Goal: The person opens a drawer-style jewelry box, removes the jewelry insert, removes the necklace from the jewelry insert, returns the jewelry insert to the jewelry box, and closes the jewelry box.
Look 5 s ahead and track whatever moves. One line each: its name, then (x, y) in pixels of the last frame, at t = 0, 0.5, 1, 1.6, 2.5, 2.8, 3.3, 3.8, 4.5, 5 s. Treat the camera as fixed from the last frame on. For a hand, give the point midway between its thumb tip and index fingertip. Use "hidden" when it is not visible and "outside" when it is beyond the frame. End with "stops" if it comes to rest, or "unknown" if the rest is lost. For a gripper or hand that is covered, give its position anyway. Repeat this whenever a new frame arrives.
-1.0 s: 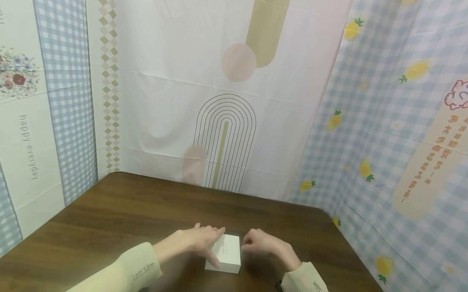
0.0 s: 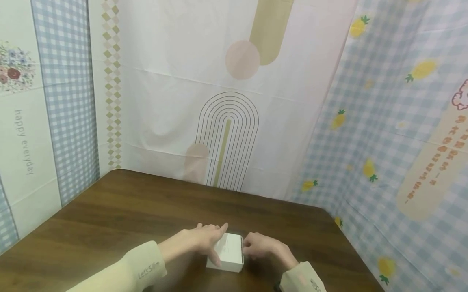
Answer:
tan jewelry box drawer: (242, 251) (245, 253) (245, 254) (248, 253) (250, 254) (250, 254) (251, 254) stops
right hand: (248, 254) (250, 255) (251, 255) (256, 256) (262, 256) (264, 256) (265, 256) (267, 256) (270, 257) (272, 258)

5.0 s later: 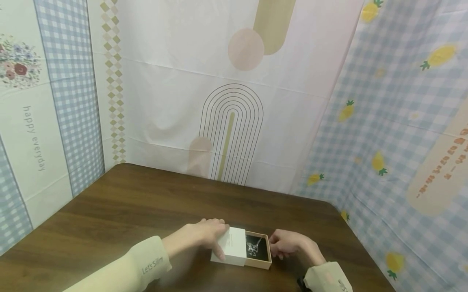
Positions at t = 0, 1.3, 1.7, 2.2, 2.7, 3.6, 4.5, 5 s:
black jewelry insert: (257, 248) (256, 249) (256, 249) (257, 249) (257, 248) (258, 246) (261, 222) (260, 216)
silver necklace: (253, 248) (253, 248) (253, 248) (253, 248) (253, 249) (254, 246) (258, 220) (257, 214)
left hand: (227, 245) (227, 246) (227, 246) (227, 246) (227, 246) (227, 246) (227, 246) (236, 230)
right hand: (276, 253) (263, 245) (264, 247) (265, 245) (265, 242) (262, 234) (268, 208) (267, 204)

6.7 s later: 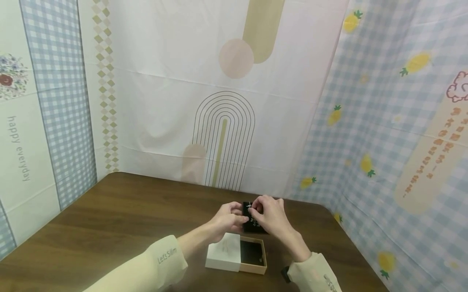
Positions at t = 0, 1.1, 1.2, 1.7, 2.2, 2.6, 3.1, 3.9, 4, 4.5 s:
black jewelry insert: (251, 220) (258, 222) (257, 222) (259, 224) (260, 225) (259, 225) (257, 224) stops
silver necklace: (252, 218) (258, 223) (257, 224) (259, 227) (260, 229) (259, 229) (258, 228) stops

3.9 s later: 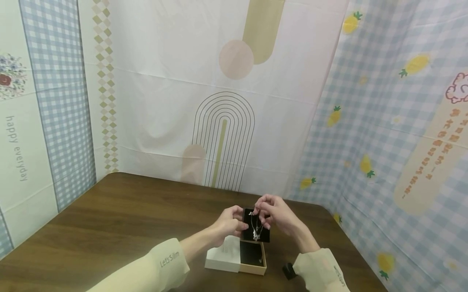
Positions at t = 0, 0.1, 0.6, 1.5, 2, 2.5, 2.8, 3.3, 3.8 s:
black jewelry insert: (256, 226) (256, 226) (254, 225) (258, 231) (258, 231) (257, 233) (256, 234) (257, 235) (256, 238)
silver necklace: (256, 230) (256, 230) (254, 229) (259, 235) (258, 232) (260, 226) (261, 221) (263, 213) (268, 205)
left hand: (249, 221) (248, 221) (246, 220) (251, 227) (251, 226) (249, 228) (248, 228) (249, 230) (249, 232)
right hand: (258, 205) (257, 206) (256, 212) (255, 206) (256, 203) (264, 194) (268, 190) (273, 183) (278, 178)

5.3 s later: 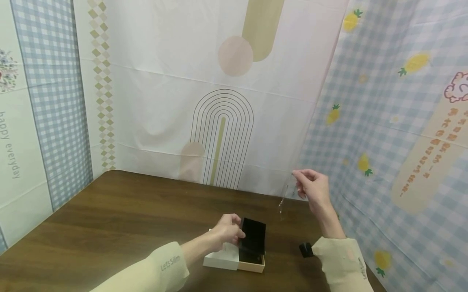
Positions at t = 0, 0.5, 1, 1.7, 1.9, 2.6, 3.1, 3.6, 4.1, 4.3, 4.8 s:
black jewelry insert: (253, 236) (250, 231) (249, 228) stops
silver necklace: (284, 200) (291, 207) (296, 216) (298, 224) (297, 227) (298, 237) (296, 242) (295, 245) (292, 246) stops
left hand: (245, 231) (241, 226) (240, 225) stops
right hand: (294, 173) (301, 182) (309, 190) (311, 197) (311, 201) (311, 210) (308, 217) (304, 223) (300, 231) (299, 235) (296, 236)

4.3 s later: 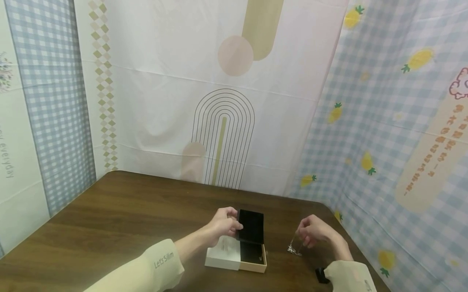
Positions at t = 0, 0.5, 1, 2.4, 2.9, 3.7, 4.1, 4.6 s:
black jewelry insert: (251, 226) (251, 226) (253, 224) (265, 238) (263, 245) (256, 248) (252, 249) (251, 252)
left hand: (243, 222) (242, 221) (245, 220) (230, 247) (228, 252) stops
right hand: (301, 235) (298, 236) (282, 221) (278, 237) (276, 240) (268, 246) (262, 247) (261, 250)

